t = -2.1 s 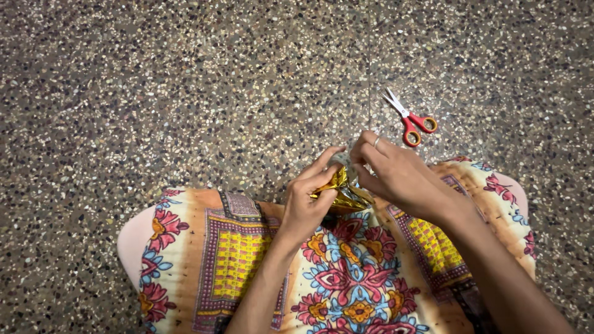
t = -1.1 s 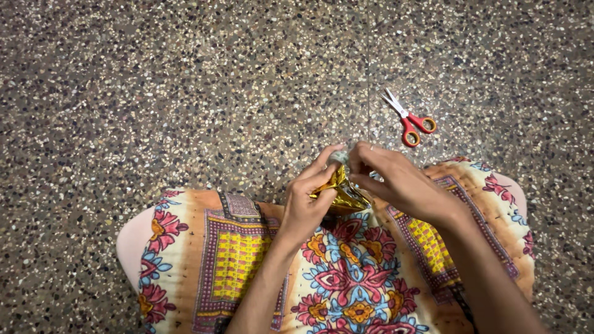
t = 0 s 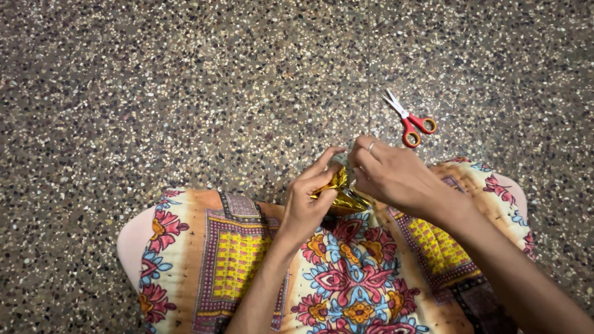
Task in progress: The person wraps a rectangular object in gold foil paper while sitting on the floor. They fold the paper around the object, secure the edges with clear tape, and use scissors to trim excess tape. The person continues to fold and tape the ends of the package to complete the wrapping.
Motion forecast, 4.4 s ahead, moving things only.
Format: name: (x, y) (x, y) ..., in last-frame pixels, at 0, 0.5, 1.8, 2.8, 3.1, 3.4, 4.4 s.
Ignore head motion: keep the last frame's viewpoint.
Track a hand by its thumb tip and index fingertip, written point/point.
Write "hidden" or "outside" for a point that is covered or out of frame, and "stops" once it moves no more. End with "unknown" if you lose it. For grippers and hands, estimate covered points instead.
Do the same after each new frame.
roll of clear tape: (343, 161) (346, 164) (413, 169) (358, 222) (357, 224) hidden hidden
left hand: (329, 188)/(341, 162) (328, 189)/(341, 162) (327, 188)/(298, 130) (322, 175)/(304, 142) (321, 175)/(307, 144) (323, 175)/(312, 147) (314, 188)/(315, 180)
right hand: (357, 173)/(359, 163) (363, 182)/(364, 163) (424, 157)/(423, 158) (338, 220)/(335, 199) (341, 230)/(340, 215) (340, 234)/(352, 226) (338, 233)/(348, 227)

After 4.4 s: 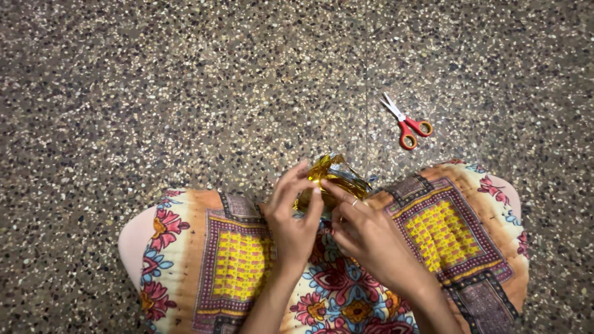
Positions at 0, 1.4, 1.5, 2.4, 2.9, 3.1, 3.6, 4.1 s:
left hand: (312, 189)/(313, 181) (319, 193)/(314, 177) (319, 193)/(314, 178) (337, 207)/(320, 176) (333, 207)/(324, 172) (332, 206)/(323, 170) (339, 210)/(326, 171) (332, 211)/(324, 172)
right hand: (335, 233)/(345, 227) (342, 198)/(336, 192) (342, 197)/(335, 190) (345, 190)/(340, 184) (347, 194)/(342, 186) (348, 190)/(340, 182) (353, 183)/(345, 177) (344, 176)/(340, 173)

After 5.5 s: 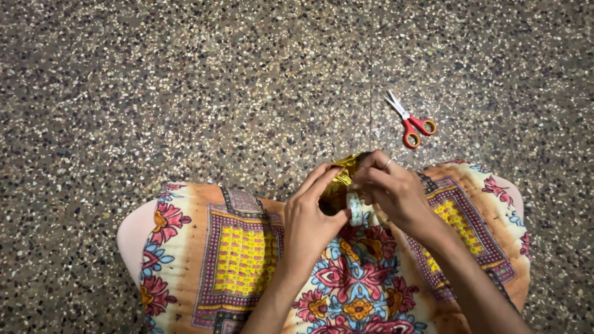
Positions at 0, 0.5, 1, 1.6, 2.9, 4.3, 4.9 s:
gold foil-wrapped package: (342, 180) (340, 181) (344, 180) (350, 176) (348, 172) (353, 178) (354, 178)
red-handled scissors: (410, 121) (410, 121) (410, 121) (410, 121) (414, 132) (397, 196) (391, 194)
left hand: (343, 209)/(335, 169) (343, 211)/(334, 168) (344, 210)/(337, 168) (346, 206)/(337, 171) (355, 208)/(332, 169) (360, 216)/(338, 175) (361, 218)/(337, 175)
right hand: (364, 186)/(356, 182) (351, 177)/(349, 173) (344, 173)/(358, 166) (383, 163)/(381, 157) (420, 142)/(417, 138) (420, 219)/(394, 212) (415, 215)/(389, 206)

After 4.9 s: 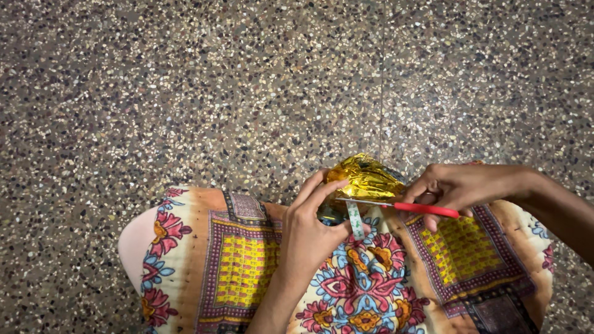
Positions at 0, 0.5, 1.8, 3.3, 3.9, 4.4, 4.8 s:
roll of clear tape: (355, 222) (353, 228) (353, 221) (390, 118) (393, 126) stops
red-handled scissors: (399, 206) (410, 222) (430, 135) stops
left hand: (367, 228)/(342, 181) (363, 228)/(341, 182) (350, 215)/(338, 175) (340, 196)/(335, 181) (341, 189)/(333, 182) (339, 186)/(325, 162) (345, 187)/(340, 173)
right hand: (426, 225)/(398, 211) (441, 247)/(412, 229) (354, 243)/(368, 226) (388, 123)/(388, 125) (374, 198)/(423, 154) (354, 187)/(387, 156) (361, 179)/(362, 147)

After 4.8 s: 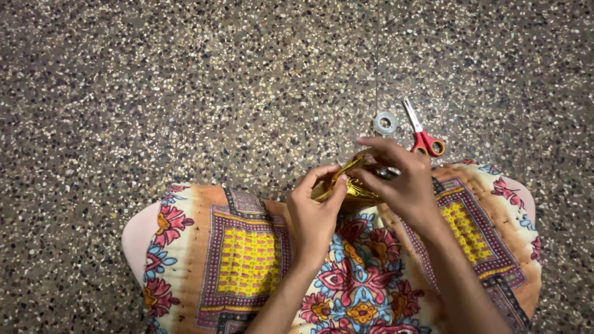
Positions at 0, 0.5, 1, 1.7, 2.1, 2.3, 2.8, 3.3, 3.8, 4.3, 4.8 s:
gold foil-wrapped package: (354, 184) (354, 183) (359, 180) (355, 177) (352, 179) (351, 180) (351, 180) (349, 177) (353, 174) (358, 176) (365, 177)
right hand: (357, 173)/(358, 142) (350, 186)/(342, 149) (348, 173)/(387, 133) (373, 188)/(380, 165) (351, 180)/(343, 173) (356, 176)/(350, 171) (365, 172)/(355, 171) (364, 181)/(361, 174) (345, 185)/(349, 174) (372, 168)/(371, 165) (353, 178)/(390, 155)

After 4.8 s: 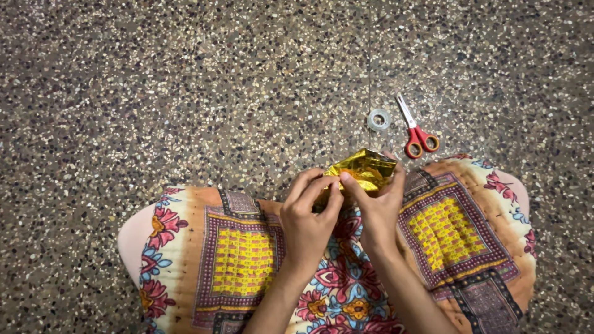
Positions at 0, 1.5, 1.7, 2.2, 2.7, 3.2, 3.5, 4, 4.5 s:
gold foil-wrapped package: (357, 176) (353, 185) (352, 188) (349, 183) (348, 179) (344, 179) (348, 179) (347, 180) (341, 180)
left hand: (335, 187)/(331, 178) (344, 189)/(331, 170) (347, 187)/(331, 171) (342, 182)/(324, 168) (334, 181)/(320, 166) (315, 170)/(318, 159) (325, 188)/(328, 177) (331, 188)/(328, 180) (323, 183)/(331, 175)
right hand: (346, 178)/(383, 153) (340, 181)/(351, 127) (352, 170)/(354, 119) (347, 172)/(344, 124) (343, 203)/(345, 191) (336, 198)/(341, 183) (340, 197)/(342, 183) (338, 198)/(343, 184) (383, 175)/(403, 152)

